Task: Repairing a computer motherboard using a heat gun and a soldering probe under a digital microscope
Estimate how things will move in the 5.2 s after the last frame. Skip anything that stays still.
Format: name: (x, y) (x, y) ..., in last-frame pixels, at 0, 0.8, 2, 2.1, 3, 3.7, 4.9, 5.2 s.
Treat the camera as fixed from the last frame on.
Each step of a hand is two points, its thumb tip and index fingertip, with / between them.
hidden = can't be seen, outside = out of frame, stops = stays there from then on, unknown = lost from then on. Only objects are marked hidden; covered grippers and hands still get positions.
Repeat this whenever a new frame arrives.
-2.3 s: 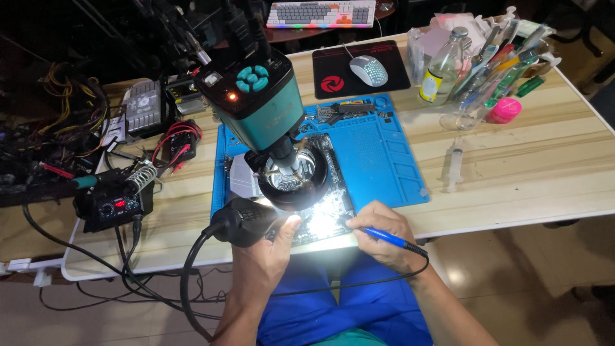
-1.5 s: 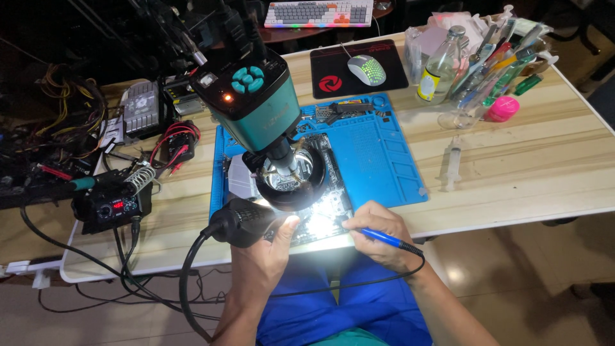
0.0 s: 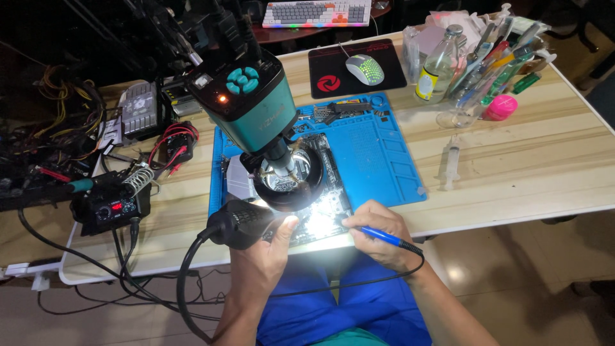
black hot air gun: (243, 224) (242, 223) (241, 224) (240, 224) (242, 224) (241, 222) (183, 333) (193, 326)
blue-handled soldering iron: (370, 231) (370, 231) (371, 232) (371, 232) (369, 232) (370, 231) (212, 300) (206, 299)
left hand: (294, 218)/(289, 208) (292, 218)/(290, 209) (291, 219)/(286, 209) (292, 219)/(287, 210) (292, 218)/(287, 209) (292, 217)/(289, 209) (205, 326)/(196, 303) (206, 328)/(191, 312)
right hand: (352, 228)/(345, 225) (352, 229)/(344, 226) (352, 228)/(344, 226) (353, 228)/(346, 226) (352, 229)/(343, 227) (353, 228)/(344, 226) (231, 338)/(234, 322) (220, 329)/(218, 324)

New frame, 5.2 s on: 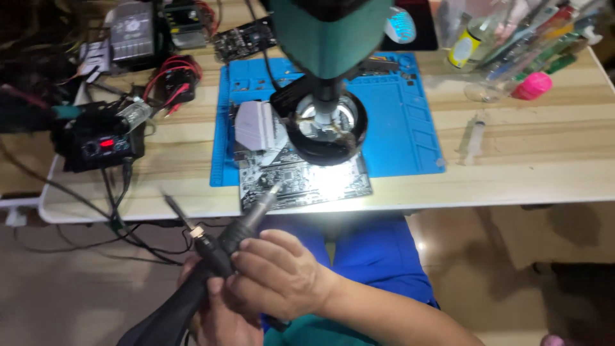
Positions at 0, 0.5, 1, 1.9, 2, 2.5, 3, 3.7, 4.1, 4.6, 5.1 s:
black hot air gun: (199, 281) (203, 248) (205, 249) (190, 276) (194, 274) (204, 267) (206, 265) (213, 263) (216, 258) stops
blue-handled soldering iron: (217, 256) (197, 253) (201, 253) (206, 256) (207, 255) (215, 253) (216, 253) (212, 263) stops
clear plastic syringe: (475, 139) (475, 139) (477, 137) (446, 158) (431, 160) (370, 193) (355, 196) (358, 204) stops
left hand: (214, 284)/(195, 266) (188, 289)/(177, 257) (197, 280)/(179, 256) (201, 285)/(191, 254) (202, 286)/(193, 255) (211, 279)/(205, 249) (212, 279)/(205, 253) (196, 257)/(235, 289) (223, 286)/(203, 261) (200, 253)/(227, 285) (225, 283)/(206, 255)
right hand: (239, 288)/(235, 283) (361, 228)/(371, 239) (450, 169)/(464, 142) (465, 194)/(459, 171) (442, 203)/(446, 179) (394, 213)/(378, 191) (379, 213)/(363, 192) (373, 217)/(358, 196) stops

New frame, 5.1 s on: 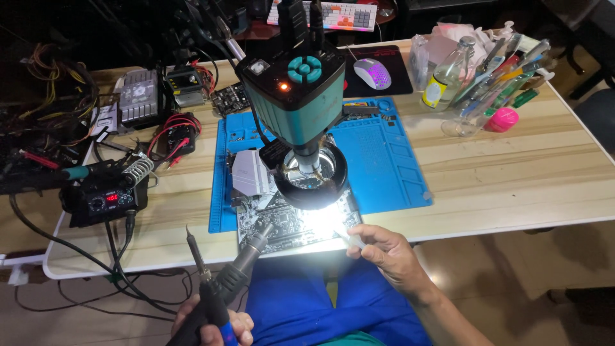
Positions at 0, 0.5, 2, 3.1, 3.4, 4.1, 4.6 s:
black hot air gun: (213, 301) (214, 299) (250, 310) (334, 300) (302, 301) (229, 276) (232, 258)
blue-handled soldering iron: (211, 301) (212, 299) (263, 299) (377, 275) (417, 274) (396, 235) (365, 227)
clear plastic syringe: (349, 236) (348, 237) (460, 177) stops
left hand: (222, 326)/(204, 298) (202, 330)/(202, 298) (260, 325)/(265, 305) (368, 297)/(352, 267) (340, 285)/(322, 256) (278, 254)/(260, 230) (288, 240)/(271, 217)
right hand: (366, 250)/(350, 233) (365, 250)/(350, 232) (448, 199)/(465, 175) (368, 326)/(388, 305) (410, 330)/(410, 303) (397, 252)/(407, 235) (365, 230)/(361, 220)

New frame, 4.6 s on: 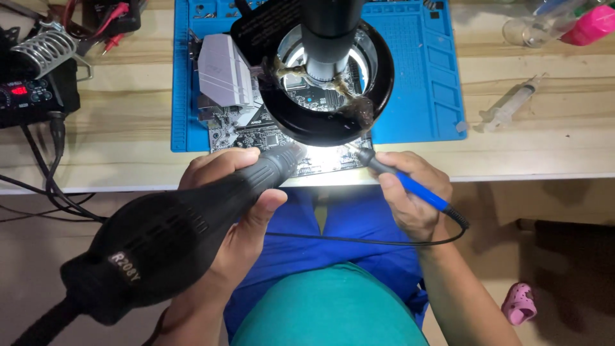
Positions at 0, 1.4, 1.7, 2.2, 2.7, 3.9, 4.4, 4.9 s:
black hot air gun: (187, 223) (216, 158) (217, 153) (220, 138) (218, 132) (214, 129) stops
blue-handled soldering iron: (384, 169) (401, 169) stops
left hand: (279, 197)/(253, 155) (300, 157)/(289, 146) (302, 156)/(289, 152) (300, 148)/(286, 144) (295, 146)/(279, 149) stops
right hand: (383, 173)/(380, 159) (375, 164)/(373, 157) stops

